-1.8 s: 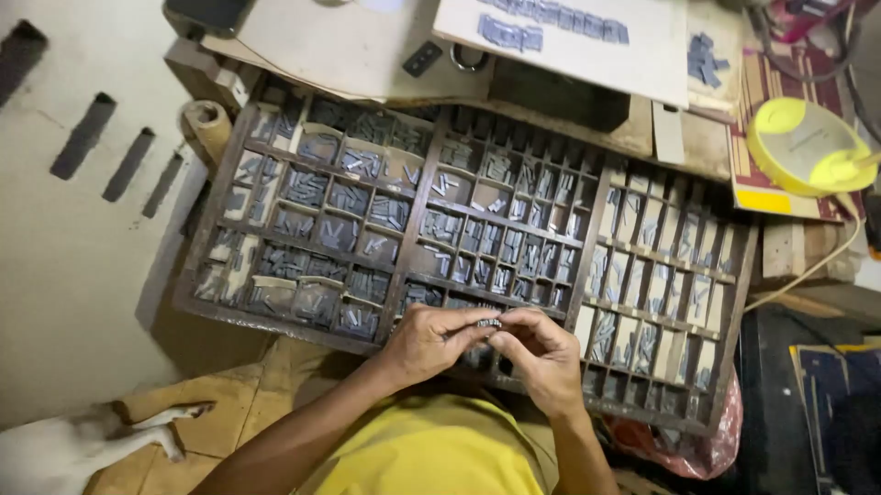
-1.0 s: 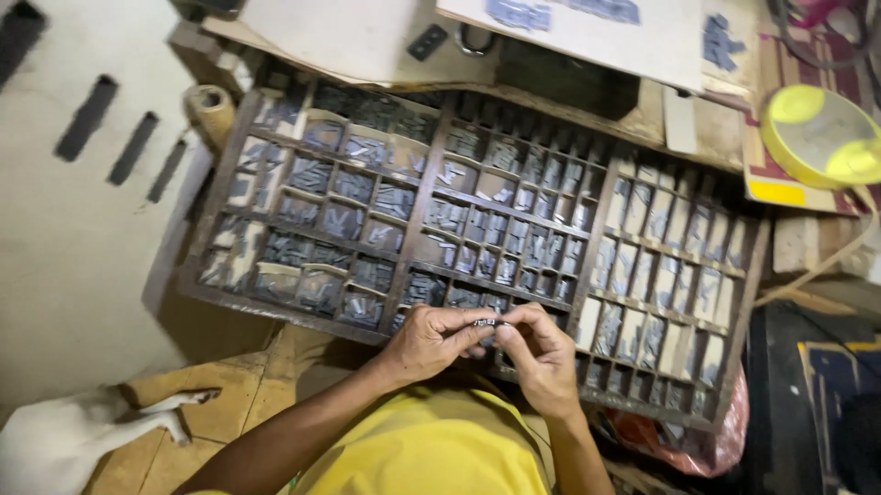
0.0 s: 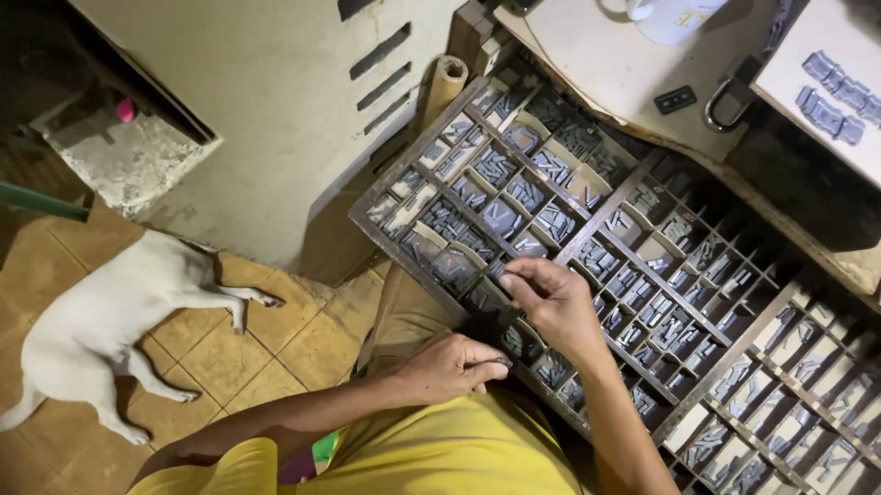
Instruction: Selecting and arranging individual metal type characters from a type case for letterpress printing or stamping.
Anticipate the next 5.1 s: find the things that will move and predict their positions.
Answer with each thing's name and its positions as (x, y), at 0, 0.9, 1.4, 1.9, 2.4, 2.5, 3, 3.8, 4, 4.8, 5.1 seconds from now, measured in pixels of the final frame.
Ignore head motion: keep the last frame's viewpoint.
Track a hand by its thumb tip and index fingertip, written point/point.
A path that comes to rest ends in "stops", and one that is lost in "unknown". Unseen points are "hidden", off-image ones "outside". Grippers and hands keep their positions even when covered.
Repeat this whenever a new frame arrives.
row of metal type characters: (501, 362) (495, 333) (491, 335) (514, 375) (505, 387) (493, 378) (467, 343) (475, 351) (483, 364) (467, 327) (466, 331)
single metal type piece: hidden hidden hidden hidden hidden hidden (520, 285) (544, 292) (493, 272) (484, 295) (482, 300)
left hand: (505, 370)/(485, 386) (488, 341)/(501, 322) (490, 338)/(504, 319) (504, 378)/(525, 363) (499, 384)/(512, 373) (484, 380)/(502, 367) (456, 341)/(479, 320) (463, 353)/(485, 337) (465, 359)/(490, 349) (461, 326)/(478, 309) (457, 325)/(473, 312)
right hand: (505, 282)/(498, 275) (499, 308)/(506, 272) (468, 303)/(464, 288) (480, 301)/(470, 295) (450, 275)/(447, 280) (444, 269)/(453, 286) (523, 295)/(517, 279) (548, 299)/(541, 294) (488, 285)/(490, 280) (484, 302)/(482, 295) (484, 304)/(484, 296)

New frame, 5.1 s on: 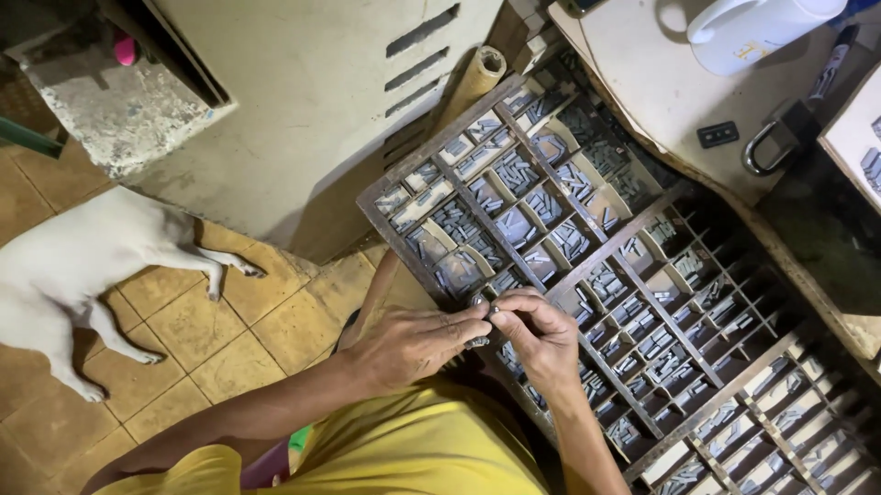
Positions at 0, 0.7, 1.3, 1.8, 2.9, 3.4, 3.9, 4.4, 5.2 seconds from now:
row of metal type characters: (476, 342) (471, 320) (389, 236) (399, 240) (436, 264) (400, 247) (405, 256) (412, 258) (419, 263)
left hand: (467, 334)/(486, 324) (461, 305)/(483, 290) (393, 244)/(398, 232) (404, 247)/(409, 232) (424, 282)/(433, 260) (399, 260)/(404, 242) (407, 269)/(411, 249) (415, 268)/(420, 255) (416, 274)/(426, 258)
right hand: (494, 313)/(495, 306) (490, 308)/(491, 301) (469, 277)/(453, 265) (458, 298)/(455, 299) (496, 290)/(496, 270) (504, 319)/(503, 315) (555, 343)/(556, 334) (484, 321)/(479, 323) (490, 326)/(486, 335)

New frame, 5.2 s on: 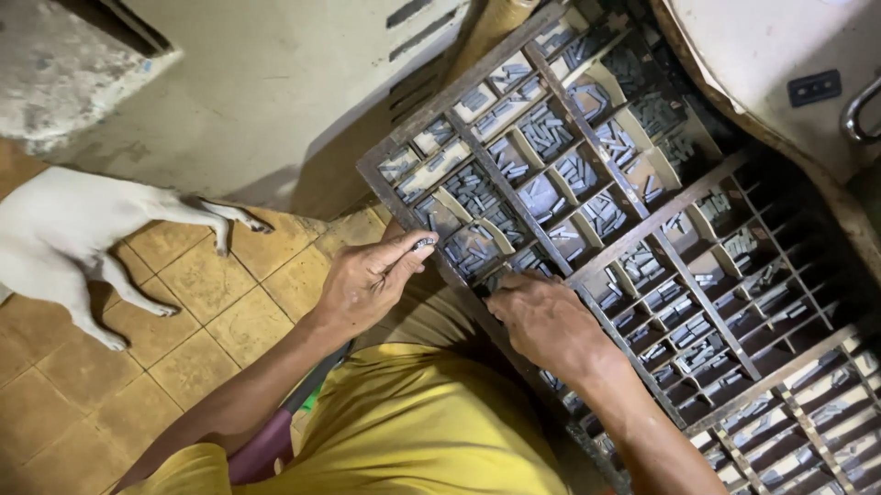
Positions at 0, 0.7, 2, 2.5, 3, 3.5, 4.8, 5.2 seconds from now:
row of metal type characters: (423, 243) (499, 329) (412, 239) (413, 237) (417, 240) (482, 331) (420, 248) (420, 248)
left hand: (419, 255)/(430, 237) (486, 332)/(506, 311) (412, 254)/(415, 229) (411, 252)/(415, 228) (414, 255)/(423, 234) (465, 330)/(489, 315) (421, 262)/(429, 239) (419, 262)/(429, 241)
right hand: (501, 309)/(497, 317) (511, 302)/(526, 282) (526, 333)/(531, 317) (501, 322)/(500, 307) (482, 293)/(491, 285) (498, 304)/(515, 283) (528, 326)/(525, 313) (515, 350)/(513, 332)

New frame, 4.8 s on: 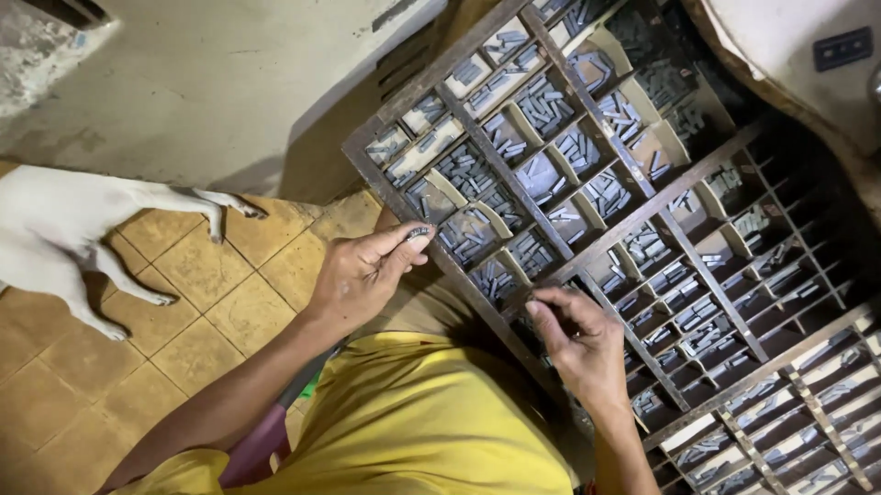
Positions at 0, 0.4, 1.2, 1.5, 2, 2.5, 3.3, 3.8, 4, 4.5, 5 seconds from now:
row of metal type characters: (416, 234) (416, 233) (417, 234) (413, 229) (409, 225) (408, 224) (414, 225) (417, 225) (416, 225) (487, 330) (489, 323)
left hand: (417, 249)/(425, 223) (416, 248)/(426, 226) (418, 248)/(429, 226) (415, 245)/(423, 222) (409, 240)/(418, 215) (411, 240)/(418, 216) (416, 241)/(425, 218) (425, 233)/(433, 218) (425, 235)/(434, 218) (438, 324)/(494, 312) (462, 319)/(496, 302)
right hand: (531, 312)/(528, 298) (517, 337)/(515, 318) (529, 339)/(525, 331) (531, 344)/(527, 333) (513, 321)/(513, 310) (505, 308)/(504, 296) (487, 310)/(481, 279) (494, 297)/(481, 283) (491, 305)/(489, 295) (510, 308)/(505, 295) (511, 305)/(515, 281)

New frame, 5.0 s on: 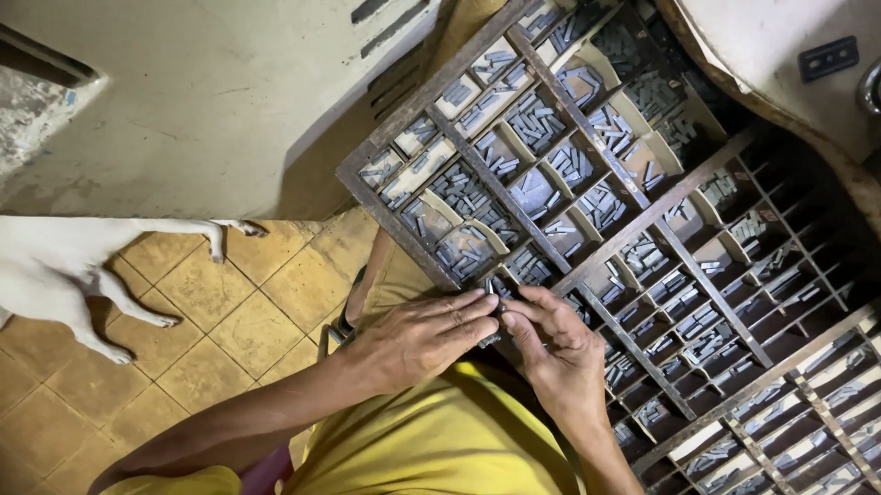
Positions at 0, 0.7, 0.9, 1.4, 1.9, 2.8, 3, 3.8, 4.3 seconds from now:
row of metal type characters: (489, 340) (464, 348) (460, 345) (459, 348) (456, 347) (473, 345) (496, 358) (473, 356) (484, 351)
left hand: (461, 336)/(494, 319) (439, 343)/(467, 332) (434, 345)/(462, 331) (420, 345)/(460, 333) (428, 341)/(459, 332) (458, 353)/(478, 331) (476, 358)/(500, 340) (448, 356)/(476, 340) (466, 350)/(489, 333)
right hand: (509, 321)/(512, 297) (519, 317)/(518, 298) (540, 318)/(537, 311) (528, 336)/(507, 310) (537, 336)/(535, 326) (504, 311)/(501, 304) (521, 321)/(518, 319) (501, 305)/(501, 296) (510, 323)/(507, 315)

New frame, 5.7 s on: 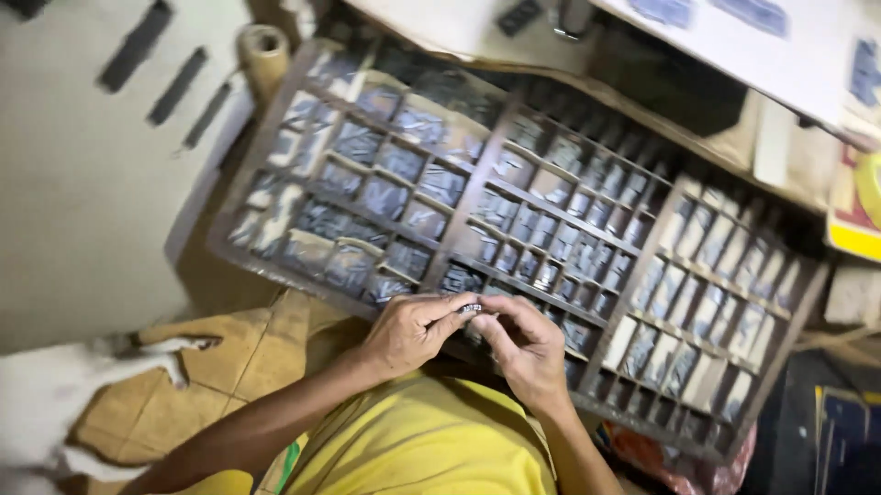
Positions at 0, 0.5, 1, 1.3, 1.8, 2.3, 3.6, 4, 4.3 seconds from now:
row of metal type characters: (469, 308) (493, 321) (494, 323) (493, 326) (506, 332) (501, 336) (538, 341) (565, 339) (564, 338)
left hand: (468, 317)/(476, 294) (486, 323)/(507, 304) (493, 323)/(512, 307) (490, 325)/(509, 307) (494, 335)/(509, 325) (508, 348)/(518, 343) (534, 348)/(558, 344) (561, 350)/(583, 331) (558, 350)/(575, 325)
right hand: (480, 321)/(481, 301) (496, 326)/(501, 312) (497, 329)/(501, 318) (496, 329)/(500, 323) (532, 339)/(530, 335) (716, 409)/(716, 403) (792, 357)/(794, 349) (595, 363)/(594, 344) (574, 354)/(579, 330)

